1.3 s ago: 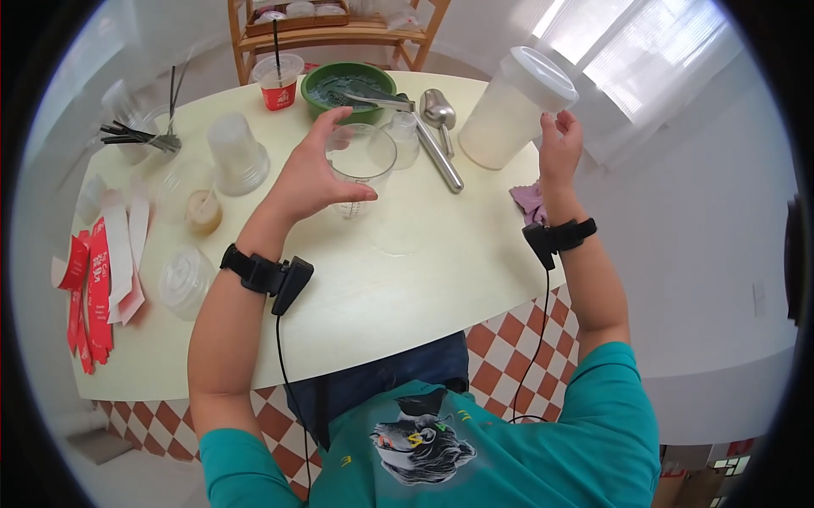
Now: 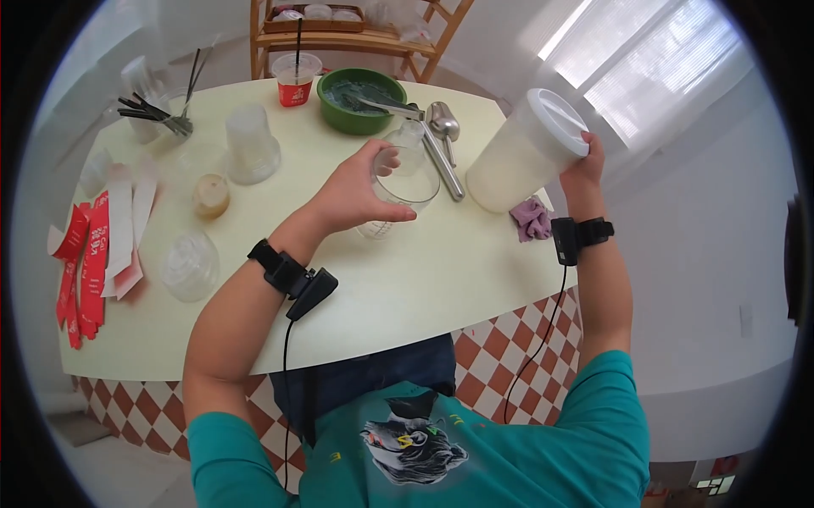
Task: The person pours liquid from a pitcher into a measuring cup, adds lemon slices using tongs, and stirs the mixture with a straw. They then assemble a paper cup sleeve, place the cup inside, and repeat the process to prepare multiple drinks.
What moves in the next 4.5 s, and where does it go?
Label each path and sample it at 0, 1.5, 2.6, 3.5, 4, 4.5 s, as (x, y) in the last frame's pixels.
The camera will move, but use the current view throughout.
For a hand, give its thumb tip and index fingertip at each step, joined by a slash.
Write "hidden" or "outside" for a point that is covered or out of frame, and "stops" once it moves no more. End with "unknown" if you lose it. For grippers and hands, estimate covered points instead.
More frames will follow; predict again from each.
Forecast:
clear measuring shaker cup: (396, 189) (407, 207) (391, 223) (395, 214) (413, 194) (414, 192)
plastic pitcher with white lid: (527, 151) (490, 167) (471, 176) (473, 168) (490, 163) (503, 155)
left hand: (410, 218)/(395, 151) (427, 233)/(406, 167) (420, 239)/(399, 176) (421, 229)/(400, 166) (426, 225)/(405, 157) (428, 222)/(404, 156)
right hand: (583, 131)/(569, 120) (533, 155)/(523, 127) (511, 168)/(509, 129) (517, 158)/(511, 125) (533, 148)/(525, 124) (550, 138)/(537, 120)

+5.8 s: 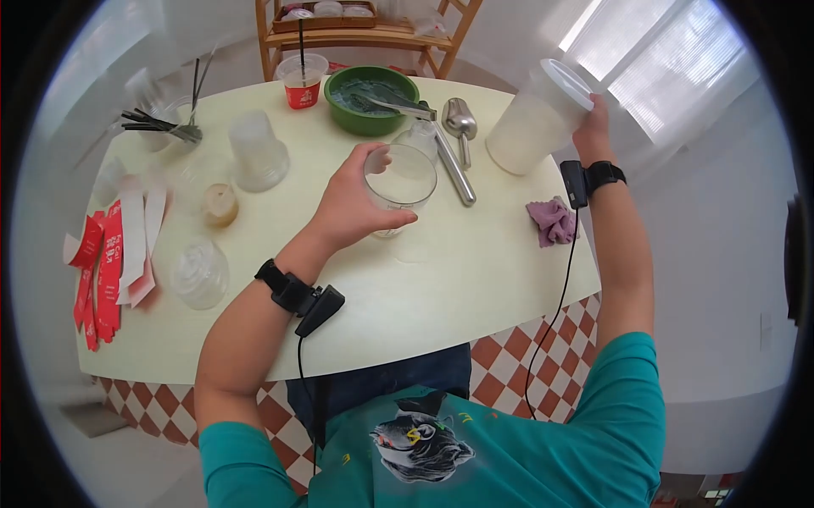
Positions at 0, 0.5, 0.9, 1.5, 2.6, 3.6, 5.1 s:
clear measuring shaker cup: (397, 187) (380, 186) (365, 189) (365, 187) (362, 184) (353, 172) (351, 170)
metal tongs: (399, 108) (399, 108) (399, 108) (405, 107) (394, 84) (399, 77) (385, 68)
left hand: (410, 217)/(386, 150) (394, 215)/(367, 150) (378, 217)/(350, 153) (379, 218)/(351, 149) (377, 214)/(346, 151) (368, 200)/(336, 139) (369, 197)/(333, 141)
right hand: (591, 93)/(578, 89) (597, 97)/(583, 98) (573, 101)/(579, 92) (422, 99)/(434, 100) (423, 85)/(419, 82) (455, 79)/(440, 70) (433, 63)/(418, 54)

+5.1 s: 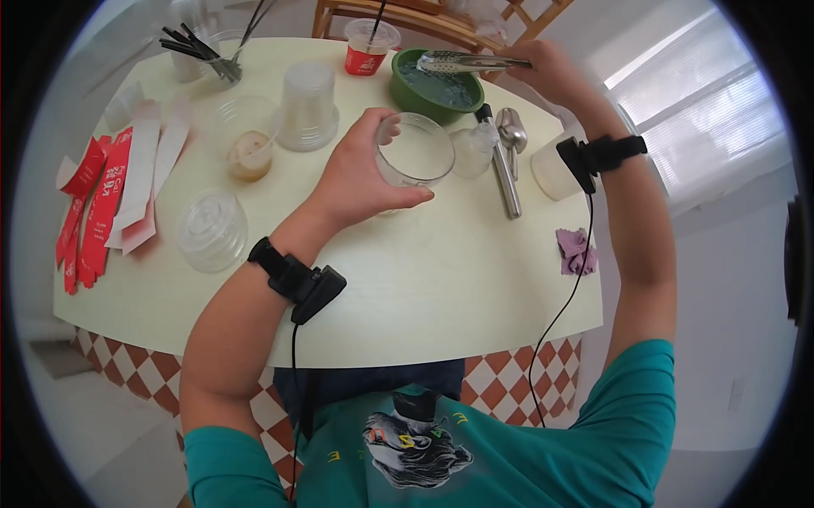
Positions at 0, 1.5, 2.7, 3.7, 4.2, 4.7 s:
metal tongs: (473, 62) (448, 89) (460, 92) stops
clear domed shaker lid: (473, 149) (473, 149) (473, 149) (472, 161) (484, 128) (430, 145)
right hand: (512, 71)/(499, 58) (472, 107)/(472, 93) (518, 169)/(530, 182) (473, 155)/(487, 133) (507, 111)/(501, 99) (451, 133)/(436, 79)

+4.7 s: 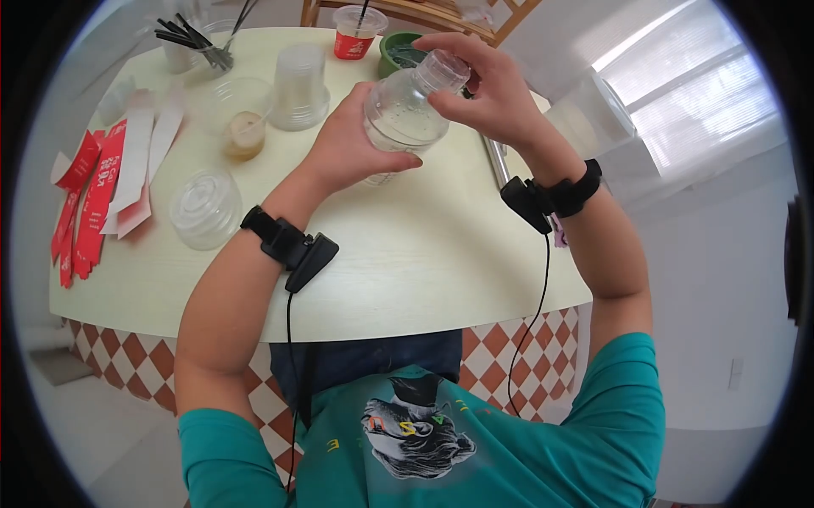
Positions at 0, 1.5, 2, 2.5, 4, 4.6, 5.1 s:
clear measuring shaker cup: (393, 137) (396, 141) (483, 111) (477, 115) (472, 123) (478, 122) (492, 117)
clear domed shaker lid: (416, 99) (423, 103) (538, 71) (534, 72) (491, 85) (494, 90) (500, 86)
left hand: (415, 161)/(394, 95) (410, 169)/(398, 93) (375, 130)/(375, 132) (375, 138)/(375, 139) (374, 144)/(370, 141) (378, 145)/(371, 143) (381, 141)/(372, 138)
right hand: (436, 97)/(421, 49) (408, 155)/(451, 60) (509, 113)/(570, 40) (512, 118)/(571, 39) (478, 113)/(522, 57) (488, 111)/(523, 51) (490, 99)/(535, 52)

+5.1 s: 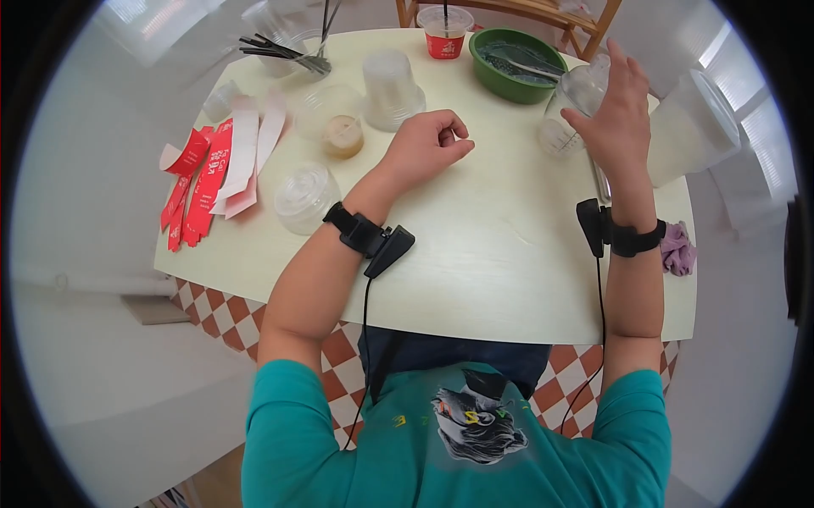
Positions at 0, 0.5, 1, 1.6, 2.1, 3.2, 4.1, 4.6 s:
clear measuring shaker cup: (566, 124) (566, 124) (566, 124) (566, 124) (566, 124) (572, 125) (547, 164) (508, 167)
clear domed shaker lid: (585, 86) (585, 86) (585, 86) (585, 86) (585, 86) (592, 87) (582, 101) (533, 121)
clear plastic cup: hidden hidden (378, 61) (493, 77) (486, 117) (487, 111) stops
left hand: (467, 146)/(458, 142) (409, 65)/(377, 28) (385, 45)/(356, 16) (445, 77)/(438, 56) (477, 149)/(459, 108) (430, 130)/(421, 97) (508, 186)/(483, 89) (520, 214)/(507, 109)
right hand: (575, 100)/(609, 43) (583, 103)/(639, 36) (585, 103)/(637, 39) (537, 119)/(543, 94) (513, 147)/(521, 152) (567, 105)/(629, 47) (572, 164)/(621, 39) (521, 186)/(566, 53)

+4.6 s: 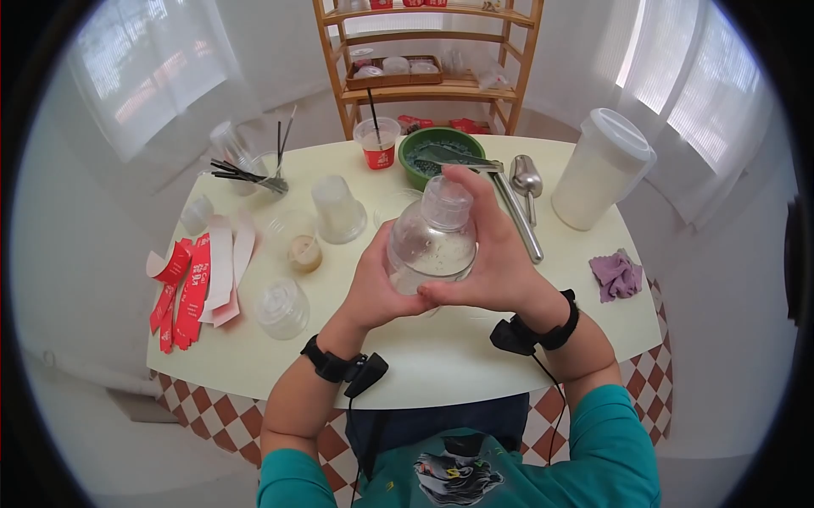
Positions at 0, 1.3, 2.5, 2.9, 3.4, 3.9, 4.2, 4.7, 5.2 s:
clear measuring shaker cup: (426, 267) (424, 262) (367, 215) (379, 208) (386, 205) (379, 196) (389, 184) (406, 175) (404, 183)
clear domed shaker lid: (439, 226) (489, 174) (484, 195) (484, 200) (491, 210) stops
clear plastic cup: (394, 211) (394, 211) (394, 211) (394, 211) (440, 227) (440, 231) (444, 233) (442, 237) (442, 241)
left hand: (440, 300)/(421, 219) (431, 309)/(415, 219) (380, 248)/(339, 178) (381, 234)/(367, 166) (380, 233)/(388, 172) (375, 203)/(419, 176) (393, 194)/(428, 184) (397, 194)/(435, 189) (406, 208)/(437, 199)
right hand: (431, 281)/(448, 171) (468, 215)/(511, 125) (472, 208)/(484, 164) (475, 203)/(487, 171) (437, 243)/(434, 215) (436, 244)/(439, 228) (438, 244)/(443, 230) stops

